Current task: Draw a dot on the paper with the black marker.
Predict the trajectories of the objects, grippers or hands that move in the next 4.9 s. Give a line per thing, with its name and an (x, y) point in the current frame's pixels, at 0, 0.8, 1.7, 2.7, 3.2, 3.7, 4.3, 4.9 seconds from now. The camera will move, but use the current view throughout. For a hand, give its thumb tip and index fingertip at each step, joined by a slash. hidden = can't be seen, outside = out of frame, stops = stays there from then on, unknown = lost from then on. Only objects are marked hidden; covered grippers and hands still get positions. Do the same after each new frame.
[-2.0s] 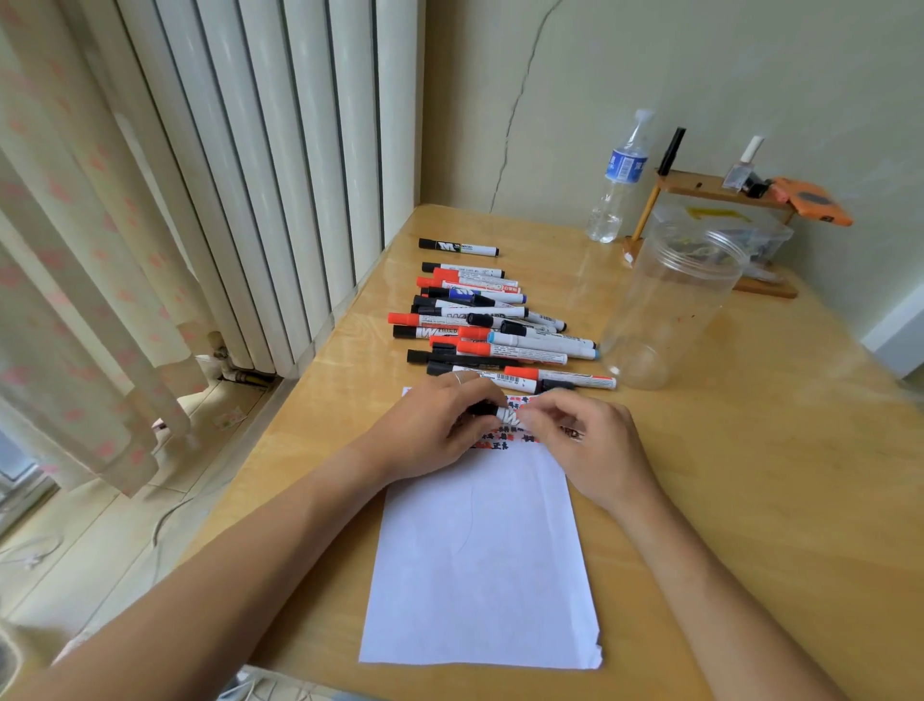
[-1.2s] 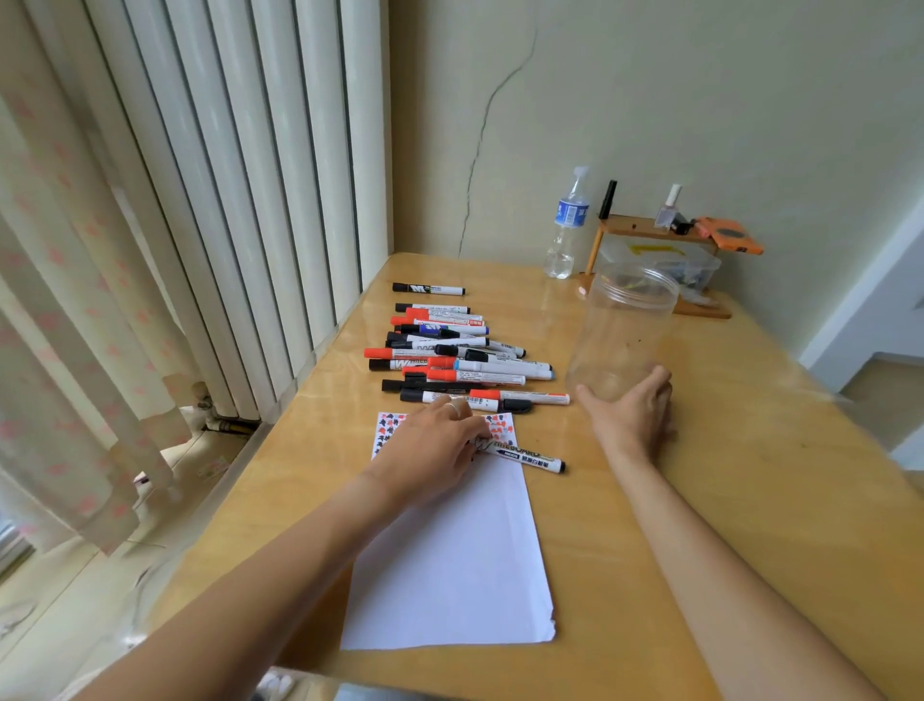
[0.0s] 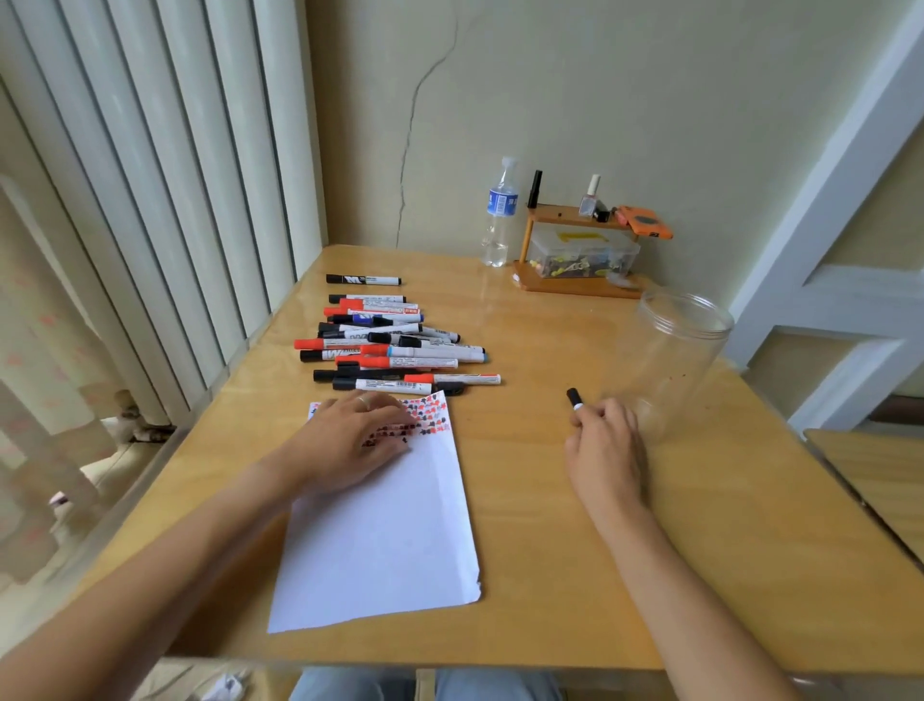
white-barrelled black marker: (383, 386) (388, 386) (383, 406) (378, 410) (362, 412) (378, 414) (417, 383) (424, 394)
black cap of white marker: (344, 384) hidden hidden hidden hidden (363, 405) (340, 389) (349, 385)
left hand: (404, 439)/(413, 421) (369, 406)/(378, 402) (364, 395)/(364, 409) (368, 399)/(360, 417) (369, 399)/(353, 420) (363, 399)/(358, 415) (351, 396)/(353, 385) (368, 396)/(369, 387)
right hand: (583, 445)/(577, 426) (464, 397)/(449, 394) (387, 411)/(395, 403) (371, 413)/(384, 417) (366, 419)/(379, 418) (364, 418)/(386, 423) (421, 389)/(419, 386) (433, 383)/(404, 369)

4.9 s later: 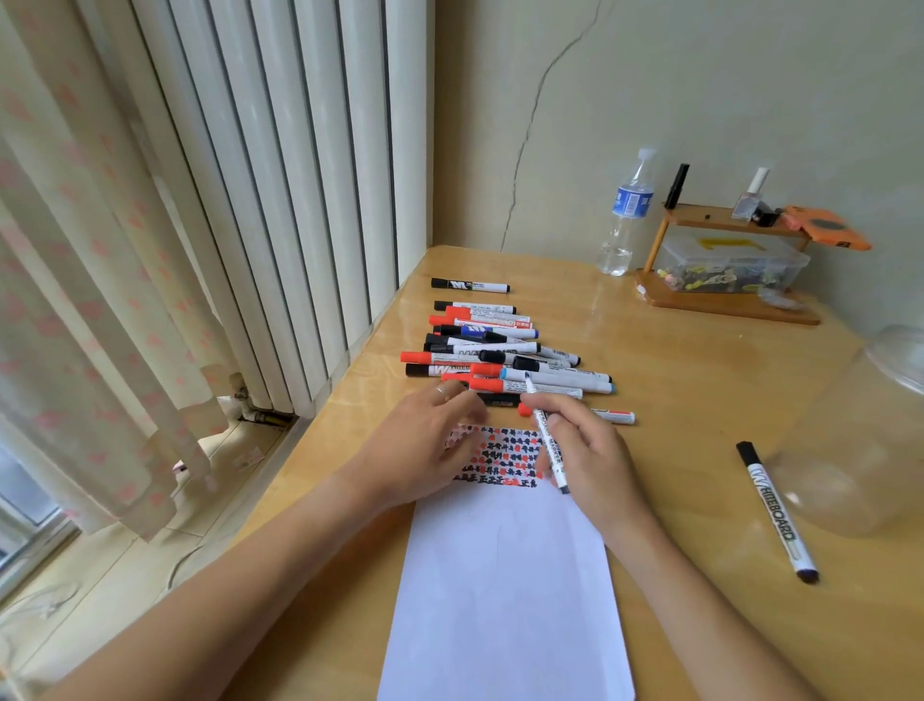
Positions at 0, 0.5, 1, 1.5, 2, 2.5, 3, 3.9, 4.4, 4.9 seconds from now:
white-barrelled black marker: (547, 435) (594, 442) (598, 453) (600, 453) (601, 452) (601, 452) (602, 449) (601, 448) (588, 445) (559, 454)
black cap of white marker: (458, 413) (467, 410) (467, 410) (467, 410) (467, 410) (467, 410) (467, 410) (468, 410) (476, 418) (487, 447)
left hand: (480, 429)/(480, 418) (511, 532)/(508, 440) (507, 523)/(508, 437) (507, 522)/(517, 446) (506, 521)/(516, 446) (504, 519)/(517, 445) (505, 518)/(516, 446) (464, 422)/(474, 394) (468, 418)/(477, 401) (487, 453)/(499, 440)
right hand: (556, 420)/(525, 402) (556, 426)/(548, 420) (542, 448)/(556, 452) (550, 463)/(560, 466) (549, 462)/(560, 463) (550, 461)/(559, 464) (550, 460)/(561, 466) (547, 459)/(557, 466) (536, 430)/(542, 434) (513, 448)/(526, 447)

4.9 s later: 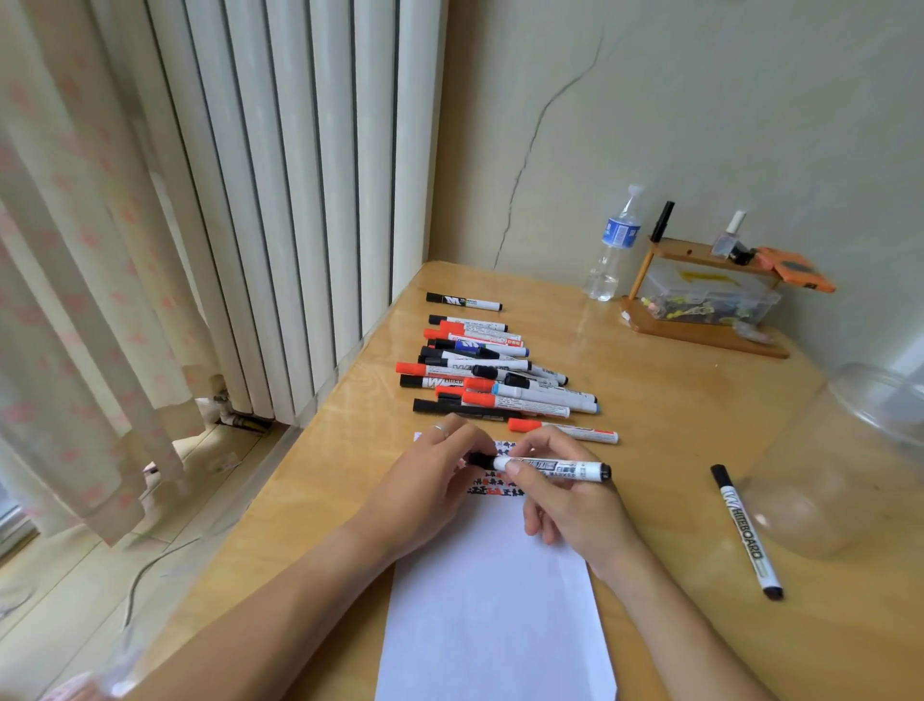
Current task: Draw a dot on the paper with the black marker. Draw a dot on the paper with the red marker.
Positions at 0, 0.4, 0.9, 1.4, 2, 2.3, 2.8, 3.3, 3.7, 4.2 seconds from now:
white-barrelled black marker: (549, 468) (535, 456) (529, 486) (532, 492) (523, 487) (561, 452) (648, 462) (649, 477) (649, 489) (649, 489)
black cap of white marker: (479, 460) (474, 448) (480, 468) (483, 473) (480, 469) (524, 424) (640, 441) stops
spare black marker cap: hidden hidden (558, 445) (558, 445) (558, 445) (558, 445) (558, 445) (558, 445) (553, 441) (467, 458)
left hand: (478, 465)/(491, 453) (470, 454)/(482, 446) (480, 460)/(489, 462) (478, 469)/(498, 463) (480, 462)/(491, 462) (480, 461)/(478, 428) (492, 496)/(505, 461) (492, 508)/(508, 469) (493, 506)/(510, 469) (465, 462)/(477, 450)
right hand: (505, 462)/(517, 461) (540, 438)/(531, 448) (506, 495)/(517, 479) (505, 482)/(520, 504) (505, 481)/(508, 471) (551, 446)/(548, 443) (642, 468)/(665, 457) (634, 450)/(627, 438) (549, 443)/(547, 434) (501, 450)/(496, 449)

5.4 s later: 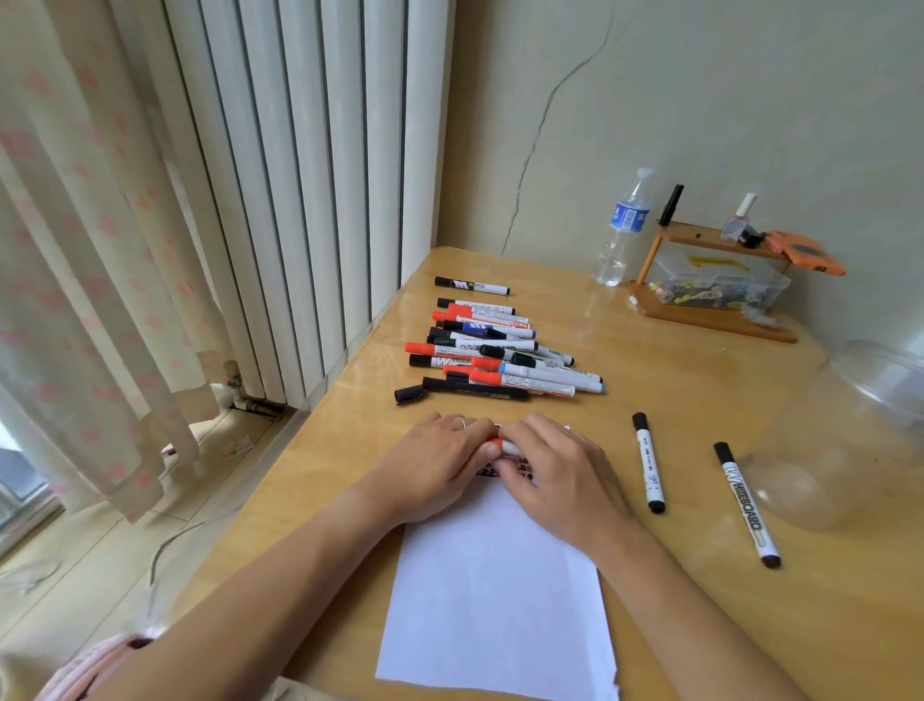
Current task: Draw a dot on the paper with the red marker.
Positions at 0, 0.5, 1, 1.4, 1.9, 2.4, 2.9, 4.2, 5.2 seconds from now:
white-barrelled red marker: (513, 449) (500, 451) (528, 448) (539, 441) (544, 438) (573, 405) (590, 428) (602, 445) (601, 443)
red marker cap: (494, 444) (490, 444) (481, 421) (470, 413) (474, 408) stops
left hand: (497, 440)/(483, 453) (494, 435)/(476, 449) (486, 417)/(473, 426) (476, 416)/(474, 402) (476, 420)/(469, 414) (508, 465)/(508, 431) (512, 492)/(518, 435) (508, 492)/(525, 439) (508, 491)/(525, 440)
right hand: (507, 451)/(510, 444) (496, 451)/(510, 452) (502, 446)/(529, 447) (530, 435)/(534, 443) (540, 437)/(534, 429) (573, 412)/(568, 412) (550, 415)/(553, 413) (557, 443)/(570, 456) (556, 445)/(568, 456)

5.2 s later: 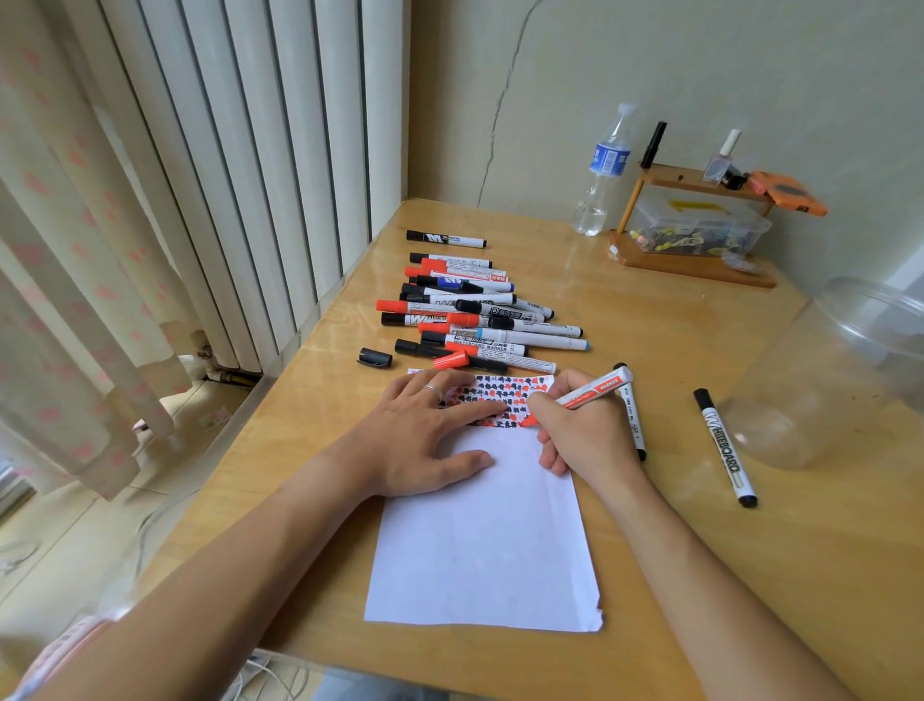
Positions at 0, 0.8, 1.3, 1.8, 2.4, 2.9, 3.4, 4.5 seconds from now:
white-barrelled red marker: (582, 395) (582, 395) (575, 396) (546, 405) (529, 408) (506, 407) (509, 418) (503, 419)
red marker cap: (450, 361) (450, 361) (458, 368) (457, 390) (466, 396) (461, 395) (462, 405) (467, 408)
left hand: (487, 448)/(504, 396) (488, 446)/(503, 396) (447, 390)/(455, 353) (441, 388)/(457, 375) (462, 399)/(470, 389) (452, 393)/(466, 384) (455, 405)/(466, 400) (464, 409)/(476, 392)
right hand: (536, 400)/(549, 410) (535, 398)/(546, 411) (522, 383)/(540, 398) (507, 388)/(508, 390) (495, 394)/(502, 397) (500, 416)/(509, 406) (488, 417)/(510, 418) (486, 414)/(500, 418)

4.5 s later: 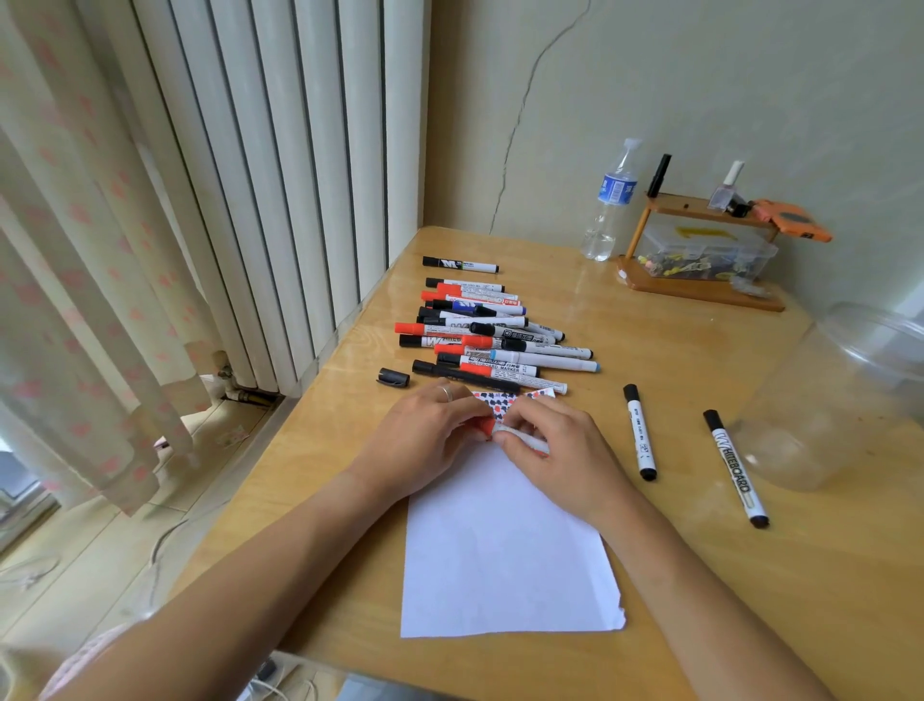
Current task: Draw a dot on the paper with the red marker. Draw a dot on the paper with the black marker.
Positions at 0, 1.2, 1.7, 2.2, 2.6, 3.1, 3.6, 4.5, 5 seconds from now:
white-barrelled black marker: (640, 431) (734, 478) (720, 452) stops
white-barrelled red marker: (517, 437) hidden (698, 441) stops
red marker cap: (482, 425) hidden (679, 402) stops
all-black marker: (468, 377) (468, 377) (468, 377) (488, 395) (493, 414) (492, 417) (517, 418) (559, 380) (589, 398)
cap of all-black marker: (424, 367) hidden hidden hidden hidden hidden (473, 400) (445, 378) (445, 378)
left hand: (479, 427)/(490, 411) (448, 406)/(455, 394) (420, 376)/(421, 351) (452, 396)/(459, 383) (490, 415)/(487, 411) (484, 410)/(474, 423) (470, 403)/(471, 398) (500, 468)/(510, 409) (505, 461)/(516, 406)
right hand: (500, 432)/(514, 436) (678, 418)/(661, 393) (517, 414)/(502, 414) (519, 402)/(515, 393) (506, 415)/(500, 415) (492, 429)/(498, 425) (500, 420)/(530, 433) (564, 400)/(556, 391) (553, 388)/(554, 395)

